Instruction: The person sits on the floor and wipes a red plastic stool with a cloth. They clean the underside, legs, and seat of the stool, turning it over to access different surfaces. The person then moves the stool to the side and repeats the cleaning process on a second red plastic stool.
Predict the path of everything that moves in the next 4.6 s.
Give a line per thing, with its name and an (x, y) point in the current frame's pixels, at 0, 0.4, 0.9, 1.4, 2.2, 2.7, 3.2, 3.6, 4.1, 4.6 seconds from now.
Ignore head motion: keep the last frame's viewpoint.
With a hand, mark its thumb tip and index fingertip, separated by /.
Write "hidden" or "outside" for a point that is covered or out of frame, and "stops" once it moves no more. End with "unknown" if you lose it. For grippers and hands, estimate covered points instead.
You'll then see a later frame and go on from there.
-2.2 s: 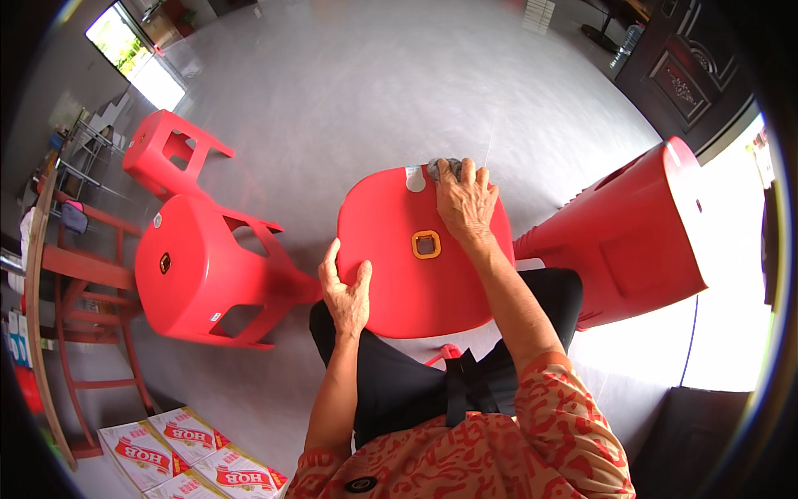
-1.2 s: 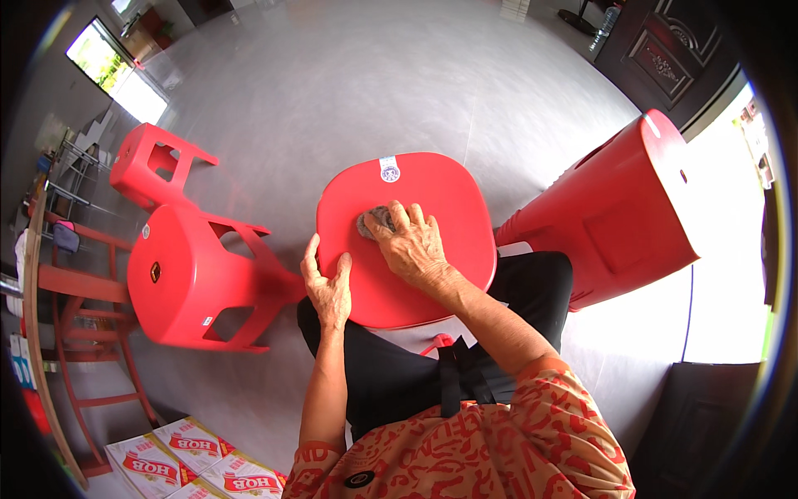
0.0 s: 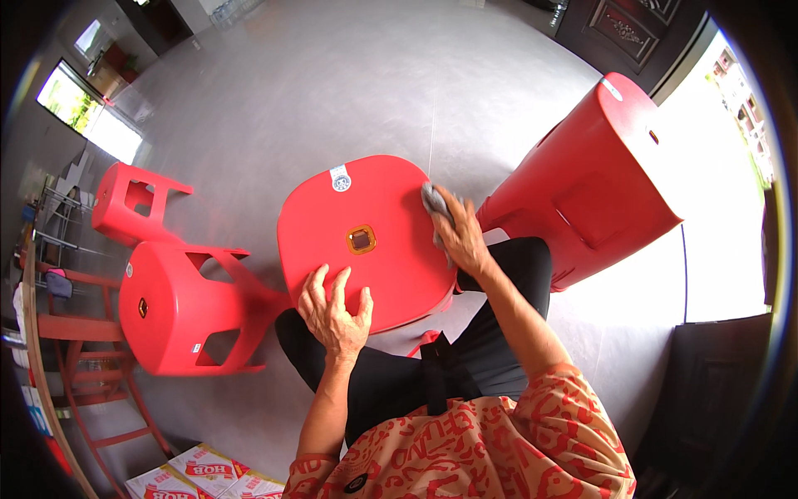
grey cleaning cloth: (436, 207) (442, 225) (400, 170) (383, 285) (437, 204) (361, 281) (412, 218) (372, 269) (362, 221) (367, 277)
left hand: (364, 291)/(346, 271) (364, 292)/(347, 272) (366, 293)/(349, 271) (352, 285)/(337, 270) (306, 273)/(313, 262) (314, 282)/(319, 276) stops
right hand: (435, 223)/(432, 197) (444, 242)/(440, 211) (405, 191)/(392, 167) (380, 308)/(362, 286) (436, 211)/(436, 188) (358, 306)/(344, 284) (413, 238)/(403, 219) (371, 302)/(355, 276) (360, 245)/(349, 218) (376, 304)/(354, 290)

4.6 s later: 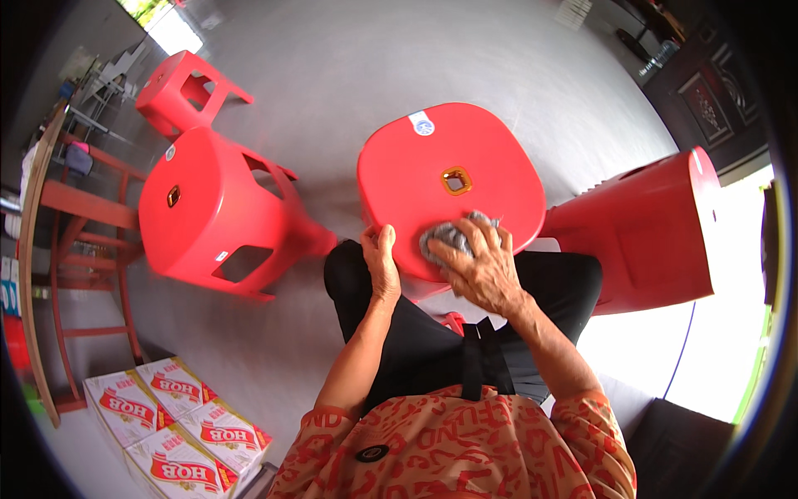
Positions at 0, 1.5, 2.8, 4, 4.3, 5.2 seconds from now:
red plastic stool: (450, 193) (451, 201) (456, 192) (446, 214) (454, 238) (462, 210)
grey cleaning cloth: (451, 237) (371, 150) (529, 217) (501, 171) (506, 215) (508, 241)
left hand: (384, 227)/(381, 223) (376, 239)/(394, 235) (450, 207)/(447, 189) (449, 268)/(416, 226) (372, 252)/(360, 231) (405, 195)/(399, 227)
right hand: (448, 267)/(436, 244) (355, 186)/(356, 177) (519, 224)/(533, 206) (485, 168)/(489, 161) (486, 224)/(492, 203) (502, 267)/(505, 226)

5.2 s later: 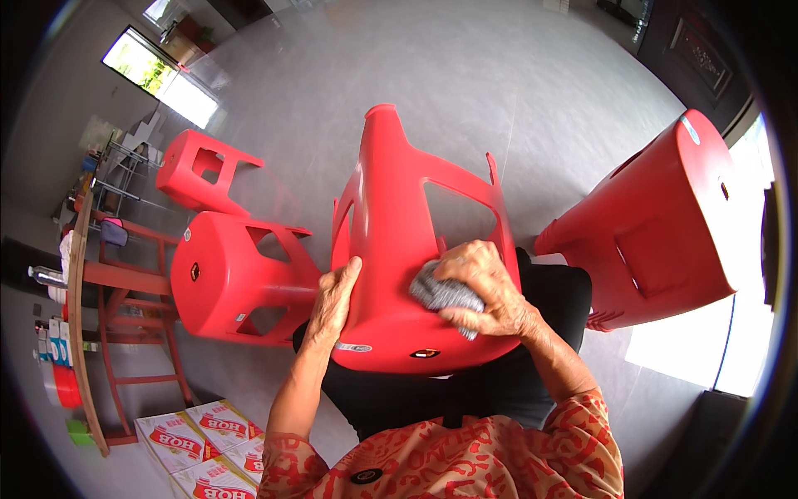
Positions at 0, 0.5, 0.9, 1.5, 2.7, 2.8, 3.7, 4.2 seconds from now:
red plastic stool: (418, 259) (421, 255) (418, 251) (420, 252) (416, 241) (416, 240) (417, 244) (408, 250)
grey cleaning cloth: (444, 292) (420, 228) (434, 186) (426, 195) (462, 186) (468, 188) (413, 183) (418, 122)
left hand: (357, 258)/(361, 285) (412, 301)/(404, 316) (420, 296)/(406, 314) (430, 302)/(411, 318) (419, 301)/(398, 323) (421, 301)/(401, 322) (441, 310)/(420, 320) (447, 318)/(422, 331)
right hand: (441, 318)/(438, 278) (418, 234)/(414, 206) (436, 198)/(433, 175) (426, 209)/(416, 191) (465, 186)/(462, 174) (470, 188)/(467, 178) (417, 202)/(403, 184) (415, 130)/(415, 113)

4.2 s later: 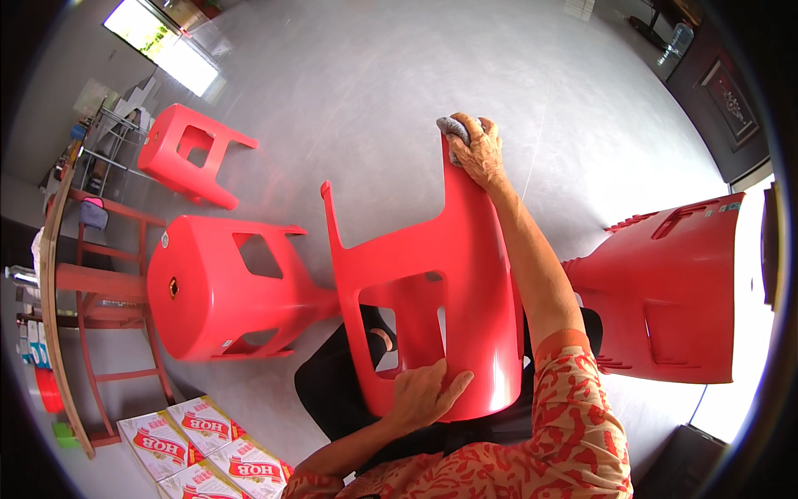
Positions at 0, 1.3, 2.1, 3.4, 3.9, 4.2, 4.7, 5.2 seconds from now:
red plastic stool: (430, 293) (433, 296) (435, 290) (430, 293) (433, 297) (435, 292) (438, 296) (451, 285)
grey cleaning cloth: (454, 132) (391, 233) (510, 233) (484, 283) (486, 287) (488, 277) (479, 341) (514, 334)
left hand: (468, 376)/(439, 385) (484, 364)/(452, 371) (479, 365)/(449, 368) (473, 370)/(443, 372) (473, 374)/(445, 375) (478, 369)/(447, 370) (464, 368)/(454, 360) (389, 327)/(397, 334)
right hand: (449, 142)/(451, 120) (391, 258)/(378, 240) (499, 240)/(505, 212) (480, 299)/(470, 278) (484, 305)/(479, 286) (481, 293)/(480, 278) (476, 375)/(482, 356) (508, 373)/(509, 352)

